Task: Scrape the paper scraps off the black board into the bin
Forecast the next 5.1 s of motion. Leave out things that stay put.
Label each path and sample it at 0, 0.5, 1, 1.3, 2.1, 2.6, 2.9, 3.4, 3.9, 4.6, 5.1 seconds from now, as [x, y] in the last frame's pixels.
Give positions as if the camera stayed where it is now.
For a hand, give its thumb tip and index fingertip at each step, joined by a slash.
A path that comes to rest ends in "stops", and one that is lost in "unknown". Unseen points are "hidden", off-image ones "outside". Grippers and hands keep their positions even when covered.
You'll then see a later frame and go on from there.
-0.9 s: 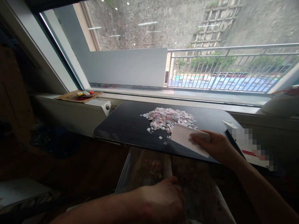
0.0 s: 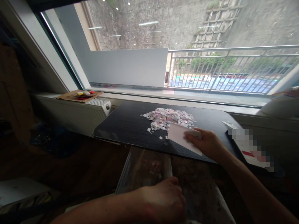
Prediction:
white scraper card: [185, 138] [192, 139] [191, 139] [189, 140] [187, 137] [199, 144] [187, 142] [182, 143] [182, 152] [175, 135] [202, 145]
left hand: [175, 219]/[169, 219] [174, 222]/[170, 220] [175, 221]/[171, 220] [174, 220]/[170, 220] [173, 221]/[170, 220] [173, 218]/[170, 221] [175, 219]/[170, 220] [175, 219]/[170, 219] [176, 219]/[169, 220] [175, 219]/[170, 220] [169, 217]/[166, 219]
right hand: [186, 136]/[185, 137] [192, 137]/[190, 138] [191, 136]/[189, 138] [189, 137]/[187, 139] [188, 134]/[186, 135] [198, 138]/[197, 142] [188, 141]/[186, 143] [183, 146]/[180, 146] [185, 152]/[182, 152] [175, 134]/[175, 137] [205, 146]/[204, 148]

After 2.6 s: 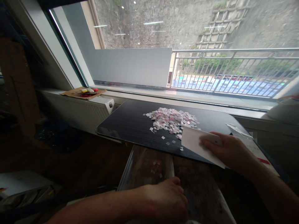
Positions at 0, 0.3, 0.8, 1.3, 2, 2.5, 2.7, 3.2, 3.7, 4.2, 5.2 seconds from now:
white scraper card: [201, 145] [189, 143] [184, 144] [184, 153] [177, 135] [204, 146] [204, 153] [206, 152] [214, 142] [202, 148] [193, 153]
clear plastic bin: [173, 183] [173, 183] [173, 183] [173, 182] [173, 182] [168, 183] [166, 182] [165, 183] [167, 183] [168, 184] [173, 184]
left hand: [173, 218]/[170, 220] [174, 219]/[170, 219] [175, 219]/[170, 218] [175, 219]/[169, 219] [175, 219]/[170, 219] [169, 217]/[166, 218] [165, 214]/[161, 217] [167, 214]/[163, 215] [170, 216]/[166, 216] [173, 218]/[168, 216] [183, 223]/[172, 219]
right hand: [201, 140]/[199, 143] [190, 142]/[188, 144] [185, 146]/[182, 147] [187, 153]/[184, 153] [177, 134]/[177, 137] [207, 147]/[206, 150] [209, 153]/[208, 157] [210, 152]/[208, 155] [216, 141]/[212, 142] [205, 144]/[202, 145] [195, 152]/[192, 154]

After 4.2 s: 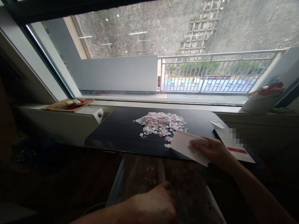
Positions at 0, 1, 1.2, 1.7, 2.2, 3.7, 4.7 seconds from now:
white scraper card: [189, 147] [182, 154] [182, 151] [194, 145] [187, 147] [185, 147] [200, 151]
clear plastic bin: [163, 189] [167, 187] [173, 187] [163, 188] stops
left hand: [170, 223]/[164, 223] outside outside outside outside outside outside
right hand: [191, 143]/[190, 144] [182, 152]/[181, 154] [184, 149]/[183, 150] [195, 142]/[195, 145] [188, 143]/[188, 146] [186, 144]/[186, 147] [201, 146]/[200, 149]

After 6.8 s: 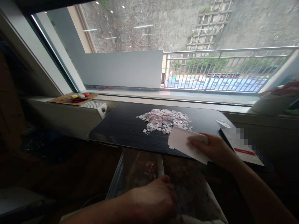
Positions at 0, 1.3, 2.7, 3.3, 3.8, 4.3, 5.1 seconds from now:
white scraper card: [188, 144] [187, 146] [184, 143] [172, 140] [182, 141] [191, 144] [179, 145]
left hand: [164, 217]/[161, 218] [168, 219]/[163, 219] [166, 218]/[163, 219] [167, 218]/[164, 219] [166, 217]/[162, 219] [165, 219]/[164, 219] [156, 221]/[156, 218]
right hand: [188, 142]/[187, 143] [188, 142]/[188, 142] [185, 139]/[185, 141] [175, 135]/[177, 139] [182, 137]/[182, 142] [192, 143]/[192, 144] [182, 145]/[180, 146]

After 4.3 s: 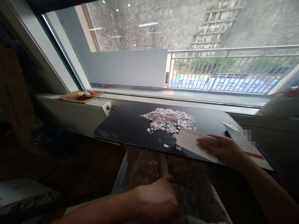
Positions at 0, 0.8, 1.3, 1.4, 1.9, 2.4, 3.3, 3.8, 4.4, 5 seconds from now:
white scraper card: [196, 144] [184, 145] [194, 149] [188, 144] [189, 146] [187, 144] [176, 139] [174, 145] [175, 146] [176, 145]
clear plastic bin: [166, 182] [161, 181] [162, 181] [161, 182] [162, 181] [162, 181] [175, 184] stops
left hand: [167, 218]/[167, 218] [158, 219]/[159, 216] [159, 219]/[160, 215] [159, 219]/[160, 216] [159, 221]/[161, 215] [160, 221]/[161, 216] outside outside outside outside/[176, 223]
right hand: [198, 143]/[197, 144] [187, 145]/[184, 146] [195, 149]/[193, 152] [191, 147]/[189, 149] [193, 147]/[191, 149] [190, 145]/[187, 146] [176, 139]/[177, 143] [176, 143]/[177, 148] [176, 145]/[177, 147] [176, 146]/[177, 147]

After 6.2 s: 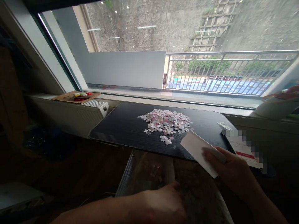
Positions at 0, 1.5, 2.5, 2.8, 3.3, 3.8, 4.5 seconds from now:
white scraper card: [201, 152] [192, 154] [203, 158] [197, 152] [203, 157] [194, 143] [193, 147]
left hand: outside/[170, 222] [179, 223]/[170, 223] outside outside outside stops
right hand: [202, 154]/[199, 153] [194, 154]/[192, 154] [206, 158]/[204, 161] [201, 152]/[200, 156] [207, 154]/[207, 157] [195, 141]/[194, 141] [194, 145]/[194, 148]

